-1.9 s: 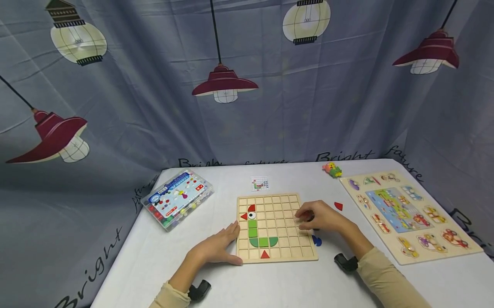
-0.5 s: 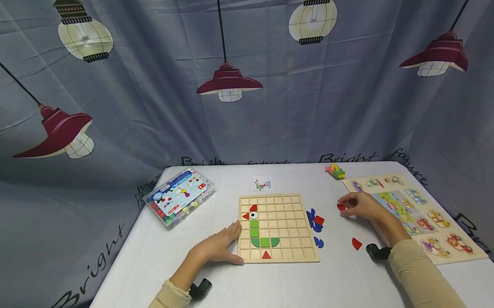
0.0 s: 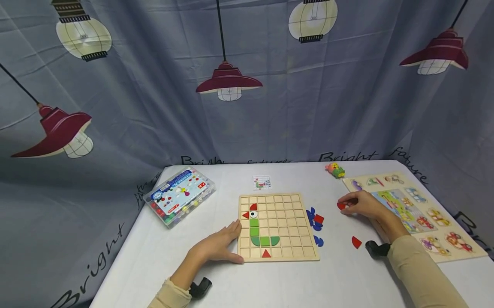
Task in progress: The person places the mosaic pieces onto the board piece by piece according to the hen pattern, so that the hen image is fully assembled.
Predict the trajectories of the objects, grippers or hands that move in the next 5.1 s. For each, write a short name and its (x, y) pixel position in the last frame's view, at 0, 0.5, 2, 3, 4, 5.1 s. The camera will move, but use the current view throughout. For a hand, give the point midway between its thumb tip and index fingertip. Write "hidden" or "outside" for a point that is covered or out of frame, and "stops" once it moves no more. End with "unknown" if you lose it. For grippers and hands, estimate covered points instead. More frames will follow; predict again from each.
red quarter-circle mosaic piece: (341, 205) (341, 206) (315, 212) (282, 222) (264, 230) (263, 231)
right hand: (344, 208) (345, 209) (319, 215) (287, 225) (269, 233) (268, 234)

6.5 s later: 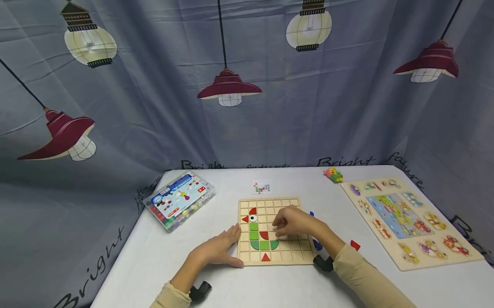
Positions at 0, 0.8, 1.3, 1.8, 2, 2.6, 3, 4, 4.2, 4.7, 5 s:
right hand: (280, 232) (303, 227) (318, 226) (322, 224) (322, 225) (326, 225) (328, 225) (328, 225) (328, 225) (324, 224) (317, 224)

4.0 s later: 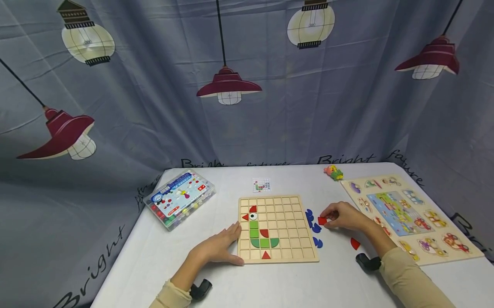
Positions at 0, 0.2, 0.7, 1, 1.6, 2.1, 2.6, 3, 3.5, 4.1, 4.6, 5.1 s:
red square mosaic piece: (322, 221) (322, 221) (318, 219) (311, 220) (298, 222) (279, 230) (274, 232) stops
right hand: (328, 223) (328, 223) (324, 222) (317, 222) (303, 225) (285, 232) (279, 235) (278, 235) (276, 236) (277, 235) (277, 234) (286, 231)

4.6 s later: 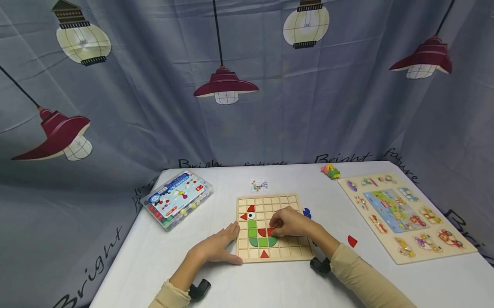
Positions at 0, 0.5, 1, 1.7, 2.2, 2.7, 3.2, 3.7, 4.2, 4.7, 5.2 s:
red quarter-circle mosaic piece: (352, 241) (352, 241) hidden hidden (353, 240) (350, 237) (349, 236) (347, 233) (338, 230) (326, 226) (310, 224)
right hand: (275, 233) (284, 230) (304, 231) (335, 237) (355, 242) (356, 240) (355, 240) (351, 236) (342, 233) (330, 227) (314, 226)

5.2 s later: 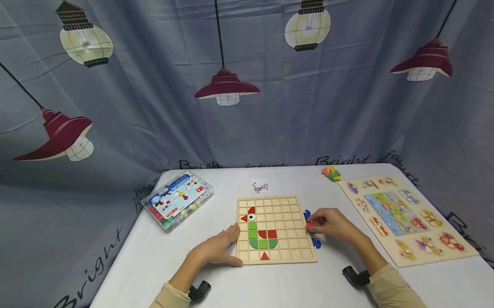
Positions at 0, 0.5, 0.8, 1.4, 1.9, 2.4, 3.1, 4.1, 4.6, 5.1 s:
red quarter-circle mosaic piece: (310, 226) (298, 225) (291, 229) (282, 233) stops
right hand: (315, 227) (301, 227) (294, 230) (285, 234) (284, 234) (284, 234) (295, 226) (315, 216) stops

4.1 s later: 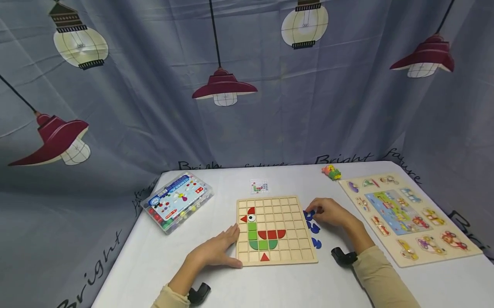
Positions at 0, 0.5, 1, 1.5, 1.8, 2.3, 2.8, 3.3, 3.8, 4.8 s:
blue leaf-shaped mosaic piece: (312, 213) (313, 215) (313, 216) (313, 216) (314, 216) (312, 213) (296, 214) (280, 222) (279, 226) (281, 226)
right hand: (316, 216) (318, 216) (318, 217) (318, 219) (318, 219) (317, 215) (300, 217) (285, 224) stops

